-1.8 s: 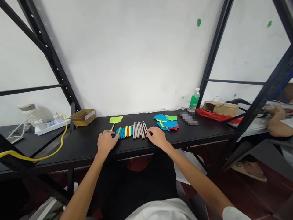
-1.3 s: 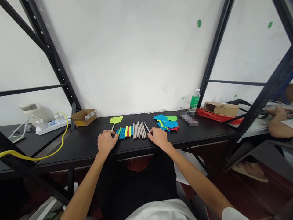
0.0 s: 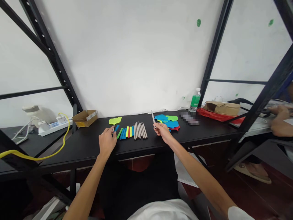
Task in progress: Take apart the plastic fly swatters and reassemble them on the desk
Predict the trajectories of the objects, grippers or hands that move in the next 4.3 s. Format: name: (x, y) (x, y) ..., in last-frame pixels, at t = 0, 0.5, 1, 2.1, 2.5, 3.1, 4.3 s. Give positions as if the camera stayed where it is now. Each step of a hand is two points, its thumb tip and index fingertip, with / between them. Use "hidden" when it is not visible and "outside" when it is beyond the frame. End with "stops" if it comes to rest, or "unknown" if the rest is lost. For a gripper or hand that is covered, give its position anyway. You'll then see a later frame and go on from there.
metal rod: (153, 119) (159, 121) (157, 126) (154, 128) (151, 129) (148, 126) (147, 129)
blue swatter handle: (116, 129) (128, 128) (134, 132) stops
left hand: (114, 132)/(114, 127) (127, 131)/(129, 126) (133, 134)/(136, 131) (135, 136)/(138, 132) (135, 136)/(139, 130) stops
right hand: (154, 123)/(154, 127) (153, 124)/(155, 128) (153, 125)/(149, 128) (152, 125)/(150, 128) (150, 126)/(148, 130) (156, 122)/(154, 123) (151, 126)/(153, 131)

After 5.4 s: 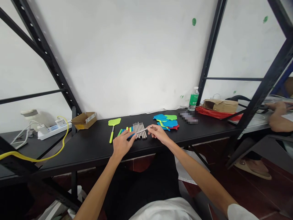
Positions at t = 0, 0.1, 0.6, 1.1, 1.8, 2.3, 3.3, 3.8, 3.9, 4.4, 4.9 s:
blue swatter head: (171, 123) (171, 123) (171, 123) (171, 123) (171, 123) (169, 124) (164, 128) (163, 123) stops
right hand: (148, 129)/(146, 129) (148, 129)/(147, 130) (147, 130)/(148, 132) (146, 137)/(147, 133) (146, 136)/(145, 132) (170, 130)/(169, 123) (163, 127)/(165, 126) (166, 123)/(169, 123) (166, 121)/(168, 122) (165, 118)/(164, 119) (163, 117)/(162, 117)

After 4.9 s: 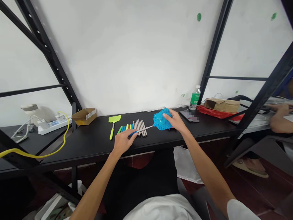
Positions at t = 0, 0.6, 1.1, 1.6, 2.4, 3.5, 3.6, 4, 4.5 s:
metal rod: (145, 128) (144, 128) (143, 128) (118, 116) (108, 127) (110, 126) stops
blue swatter handle: (133, 133) (131, 133) (131, 133) (114, 124) hidden hidden hidden hidden (109, 136)
blue swatter head: (163, 120) (162, 120) (160, 122) (126, 102) (107, 120) (111, 119) stops
metal rod: hidden hidden (145, 128) (145, 128) (145, 128) (149, 126) (151, 124) (156, 118) (160, 118)
green swatter handle: (120, 130) (120, 130) (120, 130) (120, 130) (120, 130) (120, 130) (121, 130) (122, 120) (141, 125)
left hand: (137, 133)/(137, 131) (136, 133)/(137, 131) (135, 133)/(137, 131) (115, 128)/(120, 124) (114, 131)/(112, 131) (119, 133)/(116, 135) (119, 133)/(116, 136) (118, 126)/(117, 124) (137, 131)/(139, 134)
right hand: (164, 114)/(163, 115) (163, 114)/(163, 115) (160, 117)/(161, 117) (157, 120)/(156, 118) (151, 129)/(149, 128) (151, 131)/(154, 135) (152, 128)/(154, 134) (153, 120)/(154, 125) (154, 118)/(150, 122)

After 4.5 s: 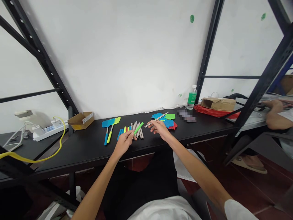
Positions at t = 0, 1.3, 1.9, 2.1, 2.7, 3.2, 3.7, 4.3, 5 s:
metal rod: (157, 120) (154, 122) (146, 123) (146, 123) (146, 126) (146, 127) (144, 125) stops
green swatter handle: (138, 128) (140, 132) (133, 128) (132, 129) (132, 130) (133, 131) (130, 130) stops
left hand: (134, 133)/(137, 137) (137, 136)/(139, 135) (127, 129)/(131, 134) (126, 128)/(130, 136) (125, 128)/(125, 138) (126, 129)/(126, 139) (123, 128)/(122, 137) stops
right hand: (151, 120)/(148, 124) (144, 126)/(143, 130) (154, 117)/(153, 119) (153, 118)/(152, 120) (152, 123)/(155, 131) (151, 123)/(158, 132) (151, 124)/(151, 124) (155, 123)/(155, 124) (167, 119)/(169, 117)

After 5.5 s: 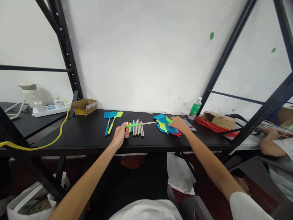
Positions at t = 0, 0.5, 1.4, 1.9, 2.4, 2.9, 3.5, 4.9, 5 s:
green swatter handle: (134, 125) (133, 125) (136, 124) (135, 124) (138, 125) (140, 125) stops
green swatter head: (170, 120) (179, 109) (169, 118) (169, 118) (170, 119) (171, 119) (171, 118) (169, 118) (169, 119)
left hand: (128, 122)/(127, 131) (128, 122)/(126, 131) (128, 121)/(127, 130) (129, 121)/(127, 130) (131, 122)/(127, 132) (134, 125)/(133, 131) (135, 125)/(134, 130) (138, 128)/(138, 132) (138, 129)/(139, 128)
right hand: (170, 124)/(171, 121) (181, 113)/(183, 114) (163, 121)/(162, 122) (162, 121)/(160, 120) (163, 122)/(161, 123) (163, 123)/(163, 127) (163, 120)/(161, 126) (171, 119)/(171, 113) (170, 119)/(170, 113)

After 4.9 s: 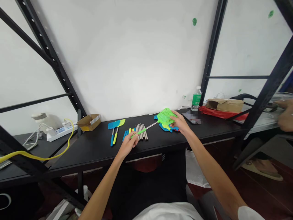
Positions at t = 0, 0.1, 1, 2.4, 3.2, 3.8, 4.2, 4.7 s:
metal rod: (152, 125) (152, 125) (107, 129) (109, 132) stops
green swatter handle: (139, 133) (139, 133) hidden (108, 141) stops
green swatter head: (167, 117) (166, 118) (111, 119) (109, 126) stops
metal rod: (146, 132) (146, 132) (146, 132) (147, 131) (152, 123) (153, 119) (161, 122) (160, 124)
blue swatter handle: (125, 135) (125, 135) (125, 135) (126, 134) (124, 134) (141, 134) (141, 132) (141, 132)
left hand: (138, 134)/(140, 137) (138, 135)/(140, 134) (105, 134)/(108, 133) (126, 138)/(122, 142) (121, 136)/(118, 138) (134, 131)/(136, 131) (134, 131)/(135, 132) (136, 135)/(137, 132)
right hand: (169, 117)/(169, 111) (169, 117)/(168, 112) (155, 131)/(154, 129) (148, 138)/(153, 138) (155, 126)/(155, 131) (154, 129)/(154, 126) (155, 126)/(155, 127) (155, 126)/(153, 129)

